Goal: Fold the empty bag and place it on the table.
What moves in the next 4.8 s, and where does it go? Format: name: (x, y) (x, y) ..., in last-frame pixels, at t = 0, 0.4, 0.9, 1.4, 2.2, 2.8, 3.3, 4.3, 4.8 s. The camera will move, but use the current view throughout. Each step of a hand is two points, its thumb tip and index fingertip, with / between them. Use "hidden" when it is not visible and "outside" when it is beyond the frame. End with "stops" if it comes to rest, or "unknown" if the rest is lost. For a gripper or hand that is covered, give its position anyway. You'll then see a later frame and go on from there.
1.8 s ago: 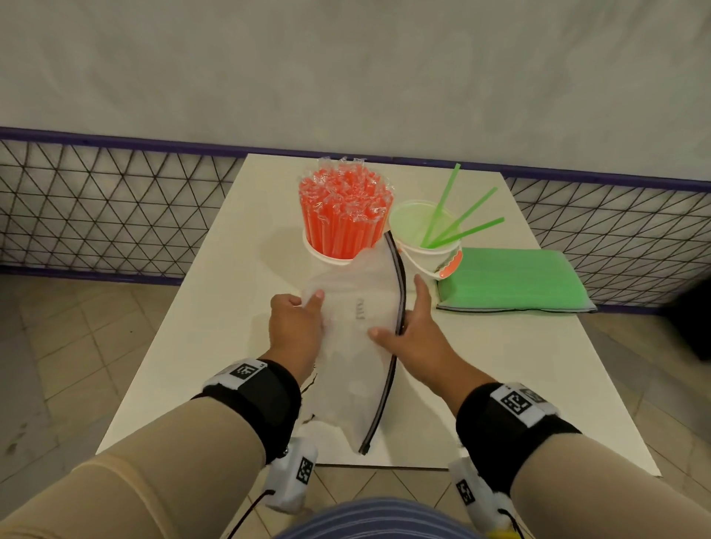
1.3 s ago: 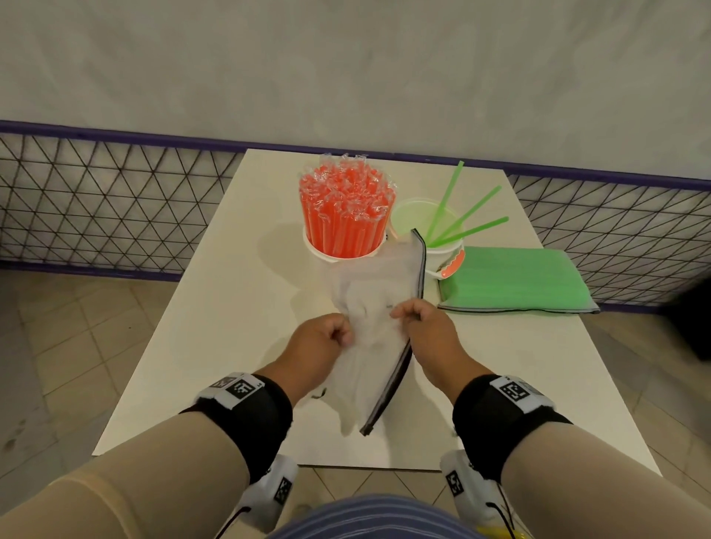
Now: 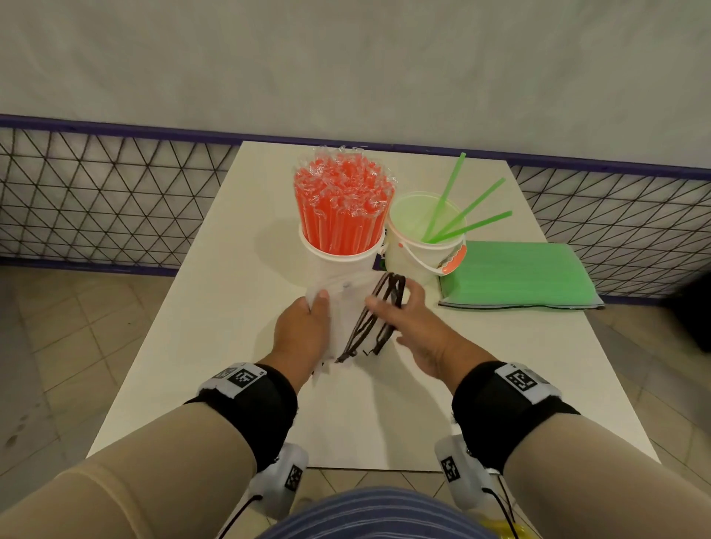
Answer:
empty translucent zip bag: (355, 319) (364, 317) (365, 322) (352, 350) (369, 337) (356, 335) (271, 253) (261, 237) (261, 230)
left hand: (321, 286)/(328, 308) (357, 321)/(343, 307) (355, 335)/(362, 307) (358, 317)/(346, 342) (380, 342)/(361, 319) (335, 326)/(335, 323) (280, 276)/(264, 258) (284, 267)/(291, 264) (290, 273)/(274, 229)
right hand: (364, 298)/(397, 278) (396, 324)/(386, 305) (383, 327)/(373, 305) (379, 299)/(370, 323) (383, 334)/(373, 332) (377, 311)/(374, 302) (367, 306)/(361, 300) (386, 331)/(377, 327) (396, 325)/(387, 320)

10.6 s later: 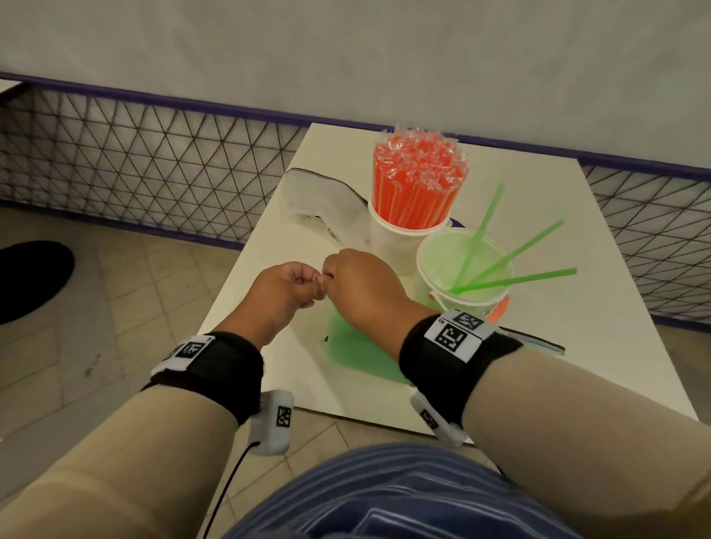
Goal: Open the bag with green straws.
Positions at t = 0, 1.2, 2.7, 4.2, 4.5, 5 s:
zip bag of green straws: (383, 350) (421, 357) (429, 339) (433, 340) (432, 340) (430, 345)
left hand: (320, 289)/(322, 286) (379, 296)/(378, 303) (412, 299)/(412, 301) (417, 298)/(413, 302) (418, 294)/(416, 300) (401, 293)/(416, 302)
right hand: (330, 278)/(333, 283) (396, 300)/(403, 308) (524, 330)/(518, 331) (455, 312)/(444, 314) (438, 316)/(433, 308) (420, 332)/(418, 331)

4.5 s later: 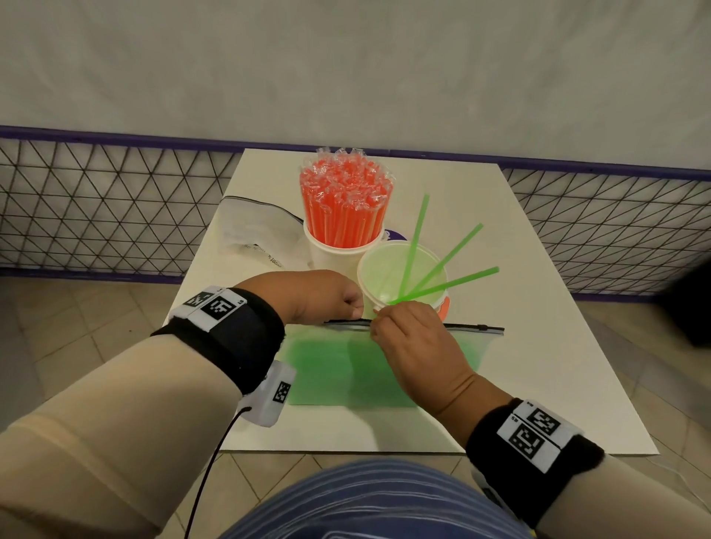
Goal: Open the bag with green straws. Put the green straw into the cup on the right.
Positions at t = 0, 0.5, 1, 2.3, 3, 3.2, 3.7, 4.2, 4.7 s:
white bucket cup with orange label: (401, 279) (401, 279) (401, 279) (401, 279) (401, 279) (420, 270) (414, 262) (425, 267) (442, 264)
zip bag of green straws: (367, 365) (365, 370) (364, 358) (394, 357) (401, 350) (401, 350) (401, 350) (401, 350) (389, 350)
bunch of green straws: hidden hidden hidden (372, 339) (454, 185) (471, 191) (443, 245) (438, 237) (434, 220)
left hand: (360, 314)/(358, 320) (343, 315)/(358, 322) (346, 302)/(372, 299) (317, 371)/(337, 339) (374, 289)/(375, 253) (388, 285)/(385, 263) (429, 304)/(401, 284) (419, 291)/(397, 276) (359, 317)/(361, 311)
right hand: (381, 333)/(375, 325) (365, 352)/(363, 351) (336, 375)/(334, 319) (351, 352)/(355, 333) (432, 142)/(443, 127) (461, 148)/(477, 140) (428, 243)/(436, 247) (421, 231)/(450, 222) (373, 262)/(370, 261)

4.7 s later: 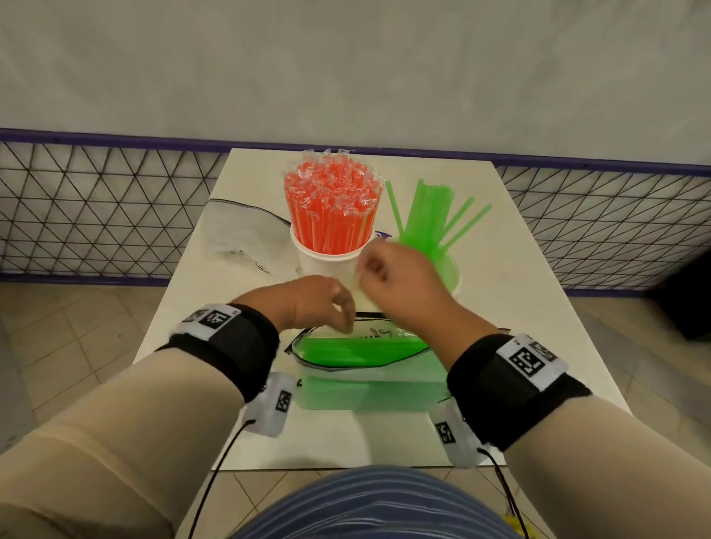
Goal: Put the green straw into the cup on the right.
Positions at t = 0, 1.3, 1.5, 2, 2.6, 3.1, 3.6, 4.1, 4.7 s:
white bucket cup with orange label: (438, 278) (438, 278) (438, 278) (409, 276) stops
zip bag of green straws: (378, 369) (377, 370) (386, 364) (392, 365) (392, 365) (380, 371) (387, 369) (388, 367) (397, 358)
bunch of green straws: hidden (372, 280) (416, 224) (433, 221) (432, 234) hidden hidden hidden hidden
bunch of green straws: hidden hidden hidden hidden hidden (342, 335) (340, 335) (343, 322) (438, 194)
left hand: (348, 329)/(350, 322) (336, 353)/(348, 320) (363, 320)/(354, 307) (410, 302)/(384, 284) (407, 301)/(385, 279) (332, 350)/(342, 327) (319, 346)/(347, 317) (335, 357)/(352, 318) (358, 304)/(348, 295)
right hand: (361, 273)/(358, 271) (338, 279)/(344, 267) (380, 151)/(382, 141) (421, 184)/(431, 190) (417, 231)/(461, 196) (342, 347)/(344, 332) (345, 351)/(339, 317) (337, 329)/(334, 308) (428, 116)/(432, 115)

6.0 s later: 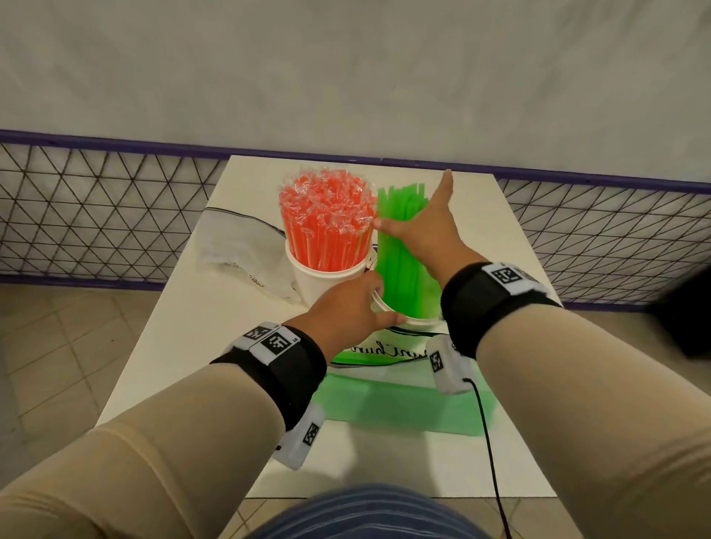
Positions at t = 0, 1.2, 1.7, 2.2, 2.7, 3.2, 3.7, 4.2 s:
zip bag of green straws: (398, 387) (398, 387) (382, 408) (392, 411) (404, 394) (398, 393) stops
bunch of green straws: hidden hidden (347, 369) (355, 361) (451, 221) (423, 240) (432, 238) (431, 245)
left hand: (406, 317)/(380, 298) (365, 304)/(352, 306) (337, 384)/(340, 357) (344, 393)/(347, 359) (372, 342)/(352, 325) (408, 313)/(381, 293) stops
right hand: (375, 222)/(451, 175) (362, 248)/(361, 253) (335, 382)/(340, 375) (360, 366)/(351, 351) (449, 157)/(468, 125) (412, 207)/(430, 199) (404, 236)/(472, 201) (429, 251)/(481, 225)

